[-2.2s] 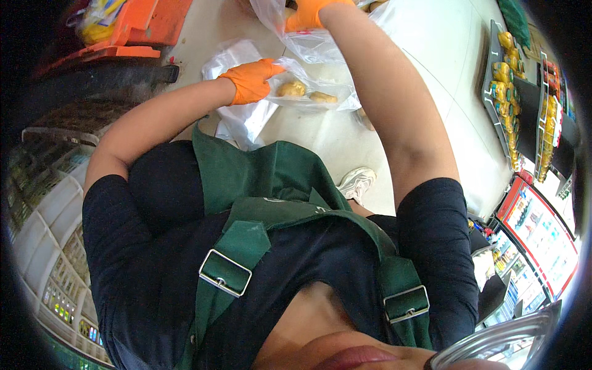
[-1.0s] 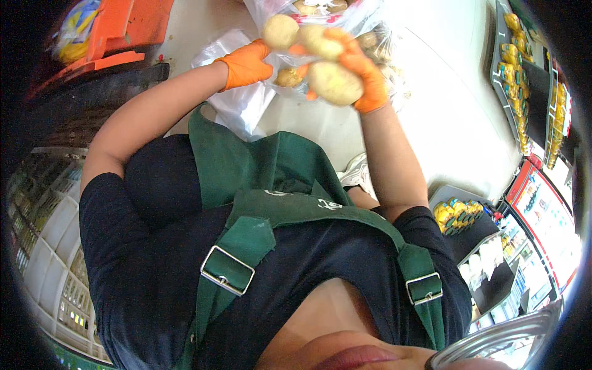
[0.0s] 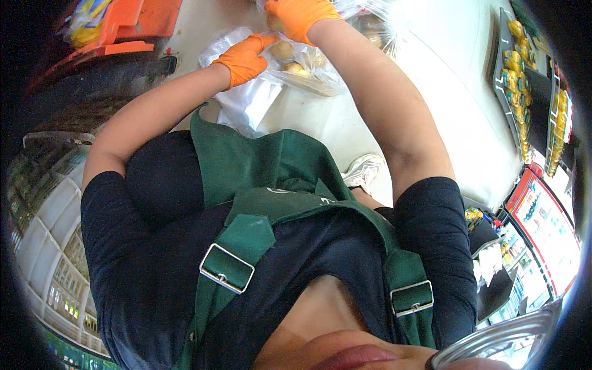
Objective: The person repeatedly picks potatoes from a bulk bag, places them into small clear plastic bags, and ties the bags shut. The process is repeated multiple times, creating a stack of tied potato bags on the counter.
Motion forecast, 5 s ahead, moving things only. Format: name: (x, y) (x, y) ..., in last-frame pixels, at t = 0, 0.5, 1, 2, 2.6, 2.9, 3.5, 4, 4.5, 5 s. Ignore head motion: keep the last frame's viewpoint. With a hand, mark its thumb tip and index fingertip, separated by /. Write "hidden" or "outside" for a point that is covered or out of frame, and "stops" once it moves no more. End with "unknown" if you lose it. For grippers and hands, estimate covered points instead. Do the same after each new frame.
small clear plastic bag (first): (305, 68) (296, 76) (302, 64) (319, 69) (318, 69) (317, 66) (309, 65) (314, 67) (360, 108) (400, 96)
single round potato: hidden (306, 50) (312, 60) hidden hidden hidden hidden hidden hidden hidden
handful of three potatoes: hidden hidden hidden hidden hidden (336, 2) (369, 57) (315, 64) hidden hidden
left hand: (261, 60)/(277, 37) (265, 61)/(286, 35) (263, 53)/(281, 34) (264, 66)/(298, 48) (279, 62)/(298, 43) (271, 61)/(295, 42) (277, 53)/(298, 34) (271, 51)/(293, 39) (369, 89)/(377, 89) (400, 72)/(405, 63)
right hand: (287, 18)/(278, 4) (328, 47)/(301, 34) (329, 82)/(339, 81) outside outside outside (395, 69)/(359, 27) (348, 100)/(361, 95) (382, 127)/(374, 120) (419, 90)/(428, 80)

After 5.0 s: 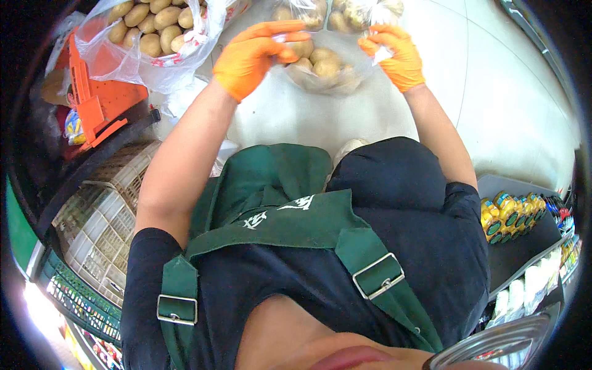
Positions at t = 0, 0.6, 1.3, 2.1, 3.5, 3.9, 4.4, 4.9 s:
small clear plastic bag (first): (322, 67) (337, 78) (328, 67) (335, 64) (430, 37) stops
small clear plastic bag (second): hidden hidden hidden hidden (333, 84) (341, 73) (383, 60) (333, 54)
stack of empty plastic bags: (185, 100) (185, 100) (185, 100) (185, 100) (301, 73) (291, 73) (236, 115) (236, 114)
left hand: (279, 45)/(297, 26) (322, 69)/(331, 56) (336, 73)/(347, 53) (332, 87)/(320, 83) (307, 58)/(285, 39) (329, 108)/(329, 82) (268, 115)/(265, 102) (324, 61)/(319, 66)
right hand: (365, 44)/(367, 26) (338, 67)/(330, 53) (357, 51)/(343, 46) (390, 32)/(383, 39) (321, 94)/(324, 90) (329, 76)/(350, 79) (417, 49)/(389, 38) (390, 40)/(384, 38)

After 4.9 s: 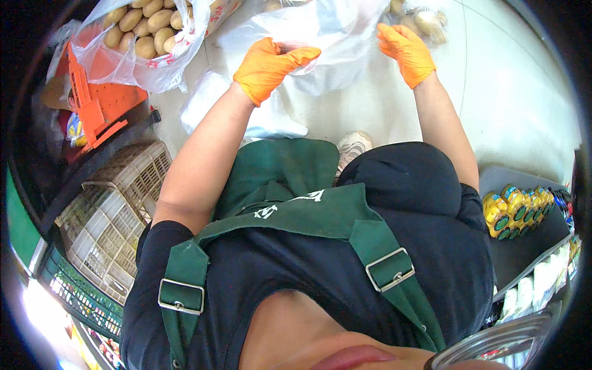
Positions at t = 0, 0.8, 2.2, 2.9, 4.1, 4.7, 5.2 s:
small clear plastic bag (second): (324, 44) (314, 72) (311, 93) (313, 89) (287, 69) (290, 73) (292, 73)
handful of small potatoes: hidden hidden hidden (161, 24) (281, 68) stops
left hand: (312, 51)/(309, 57) (308, 44)/(311, 32) (186, 26)/(176, 12) (182, 26)/(174, 9) (182, 21)/(187, 11) (184, 19)/(179, 3) (191, 25)/(181, 9)
right hand: (382, 28)/(376, 27) (319, 56)/(319, 35) (343, 44)/(341, 60) (344, 46)/(340, 60) (341, 40)/(332, 40) (334, 58)/(327, 59) (337, 61)/(330, 62)

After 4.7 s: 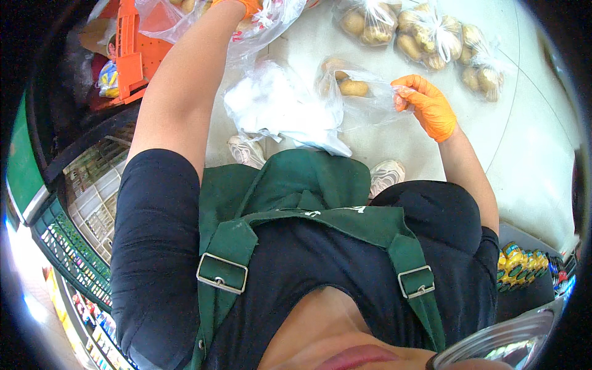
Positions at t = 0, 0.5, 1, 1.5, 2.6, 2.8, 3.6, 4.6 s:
small clear plastic bag (second): (356, 90) (356, 90) (356, 89) (365, 89) (365, 83) (367, 83) (368, 81) (389, 81)
handful of three potatoes: hidden hidden (242, 31) (257, 61) (364, 88) (364, 88) (364, 88) hidden
handful of potatoes: hidden hidden hidden hidden hidden hidden (248, 1) (382, 74)
left hand: outside (264, 6)/outside (247, 7)/(250, 16) (202, 64)/(270, 31) (245, 26)/(223, 19) (238, 23)/(220, 18) outside (325, 85)/(347, 77)
right hand: (402, 89)/(394, 87) (403, 92)/(395, 91) (396, 88)/(387, 85) (415, 85)/(399, 83) (418, 100)/(401, 93) (421, 99)/(404, 93) (428, 89)/(410, 80) (431, 79)/(432, 54)

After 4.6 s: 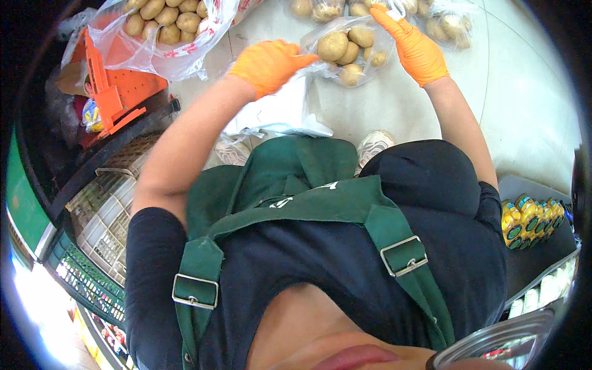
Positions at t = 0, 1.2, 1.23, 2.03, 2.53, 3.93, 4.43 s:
small clear plastic bag (second): (348, 51) (346, 58) (345, 57) (356, 54) (392, 59) (426, 81) (426, 81)
small clear plastic bag (third): hidden hidden hidden hidden hidden (285, 32) (245, 65)
left hand: (288, 72)/(307, 59) (315, 65)/(317, 62) (320, 71)/(322, 69) (350, 74)/(352, 59) (320, 107)/(331, 83) (245, 111)/(259, 64) (203, 101)/(233, 58)
right hand: (388, 37)/(382, 12) (363, 58)/(357, 58) (368, 50)/(358, 50) (394, 40)/(382, 42) (466, 27)/(457, 35) (316, 6)/(344, 5) (309, 54)/(317, 60)

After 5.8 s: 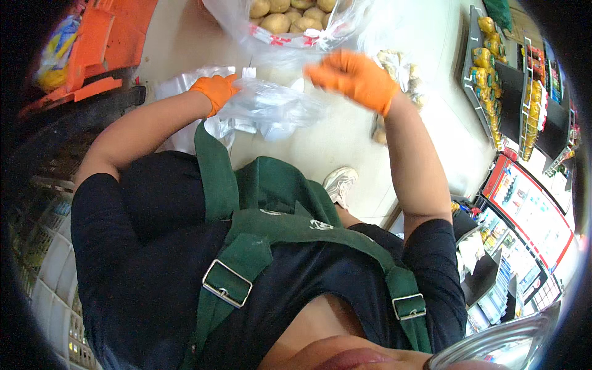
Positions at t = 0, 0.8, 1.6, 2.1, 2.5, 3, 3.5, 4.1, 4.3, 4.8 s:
small clear plastic bag (third): (276, 102) (281, 94) (284, 92) (291, 81) (270, 95) (288, 83) (296, 104) (295, 100) (287, 96) (291, 95)
handful of three potatoes: hidden hidden hidden (299, 1) (318, 78) (286, 80) (286, 96) (286, 96) (286, 96) (292, 97)
pair of potatoes: hidden hidden hidden hidden hidden hidden hidden (327, 5) (330, 87) (279, 89)
left hand: (223, 98)/(234, 86) (227, 95)/(238, 78) (217, 105)/(235, 93) (245, 86)/(247, 77) (255, 95)/(269, 68) (249, 83)/(263, 54) (260, 96)/(273, 82) (249, 90)/(268, 75) (246, 87)/(277, 64) (242, 85)/(271, 63)
right hand: (315, 81)/(322, 81) outside (309, 4)/outside (295, 2)/outside (333, 76)/(304, 46) (292, 91)/(305, 75) (319, 11)/outside outside (344, 77)/(308, 52) (313, 117)/(321, 116)

